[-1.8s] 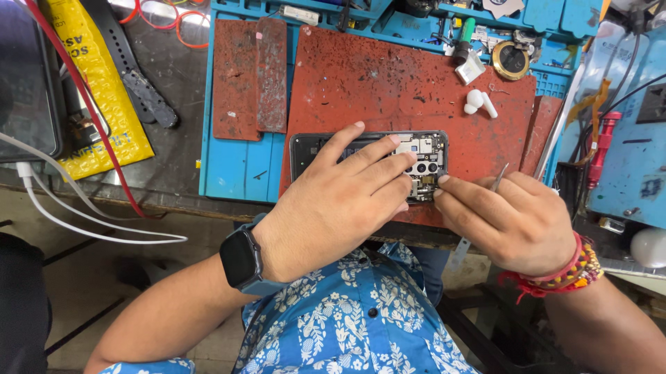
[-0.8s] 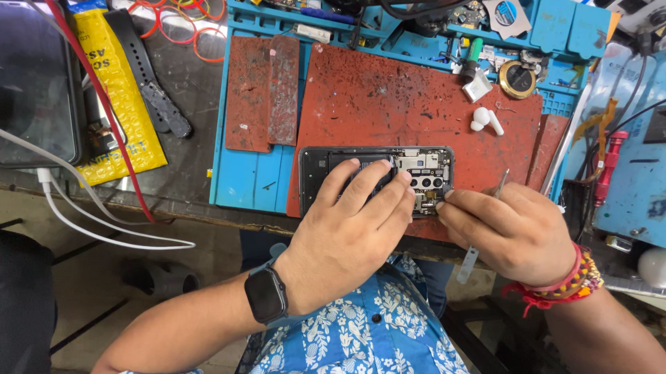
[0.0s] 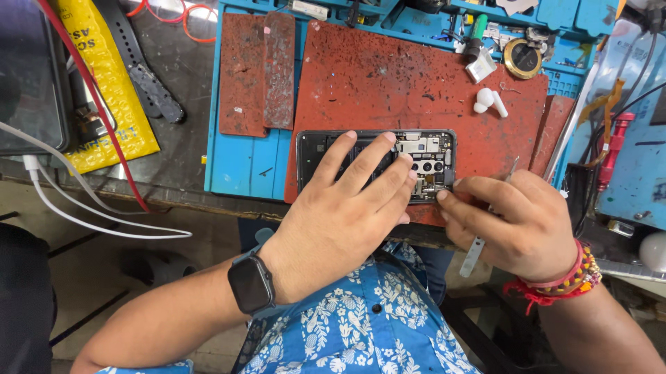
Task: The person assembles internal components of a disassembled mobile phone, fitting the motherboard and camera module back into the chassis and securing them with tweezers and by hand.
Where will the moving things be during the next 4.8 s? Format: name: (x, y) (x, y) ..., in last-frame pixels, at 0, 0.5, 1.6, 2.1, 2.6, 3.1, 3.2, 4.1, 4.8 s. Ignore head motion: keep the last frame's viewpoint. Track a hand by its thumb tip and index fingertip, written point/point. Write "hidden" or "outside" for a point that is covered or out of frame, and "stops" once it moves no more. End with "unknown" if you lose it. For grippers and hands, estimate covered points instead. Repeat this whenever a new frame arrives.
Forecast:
black phone battery: (358, 163) (358, 163) (358, 163) (358, 163) (358, 163) (358, 163) (358, 163) (391, 170) (389, 171)
left hand: (403, 221)/(406, 178) (386, 219)/(404, 174) (378, 222)/(400, 166) (375, 222)/(408, 186) (367, 221)/(392, 208) (369, 219)/(400, 188) (368, 217)/(406, 180) (375, 211)/(398, 156) (365, 199)/(373, 175)
right hand: (452, 211)/(443, 200) (446, 207)/(447, 202) (445, 215)/(450, 201) (439, 212)/(439, 189) (444, 210)/(443, 186) (445, 211)/(447, 193) stops

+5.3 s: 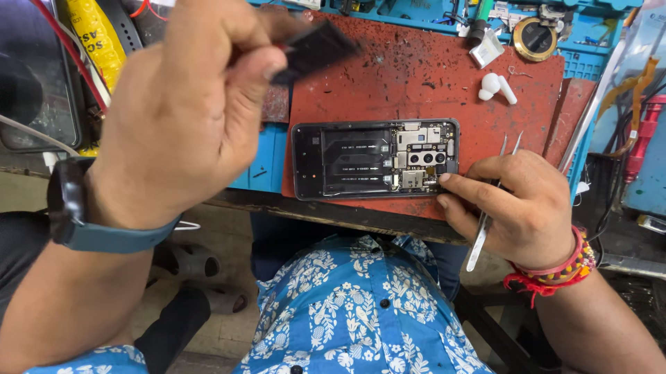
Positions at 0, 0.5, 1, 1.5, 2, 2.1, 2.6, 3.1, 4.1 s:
black phone battery: (310, 52) (308, 82) stops
left hand: (288, 59)/(262, 46) (345, 166)/(364, 144) (366, 182)/(375, 140) (360, 187)/(381, 148) (361, 185)/(385, 142) (362, 184)/(384, 143) (362, 186)/(377, 151) (363, 189)/(379, 152) (357, 182)/(385, 151)

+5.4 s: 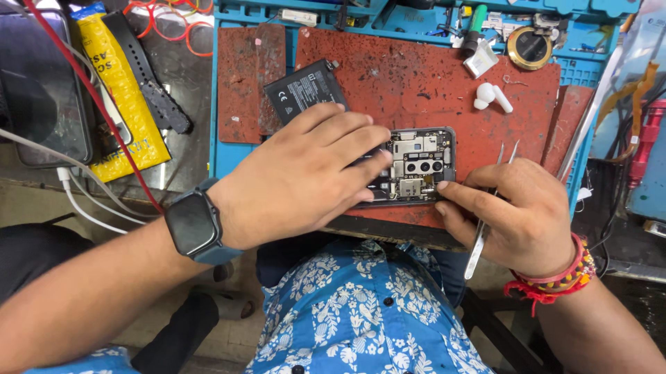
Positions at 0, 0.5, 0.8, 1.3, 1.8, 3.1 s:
left hand: (366, 201)/(384, 154) (348, 192)/(375, 168) (353, 191)/(386, 164) (362, 206)/(373, 175) (352, 204)/(388, 182) (354, 208)/(381, 183)

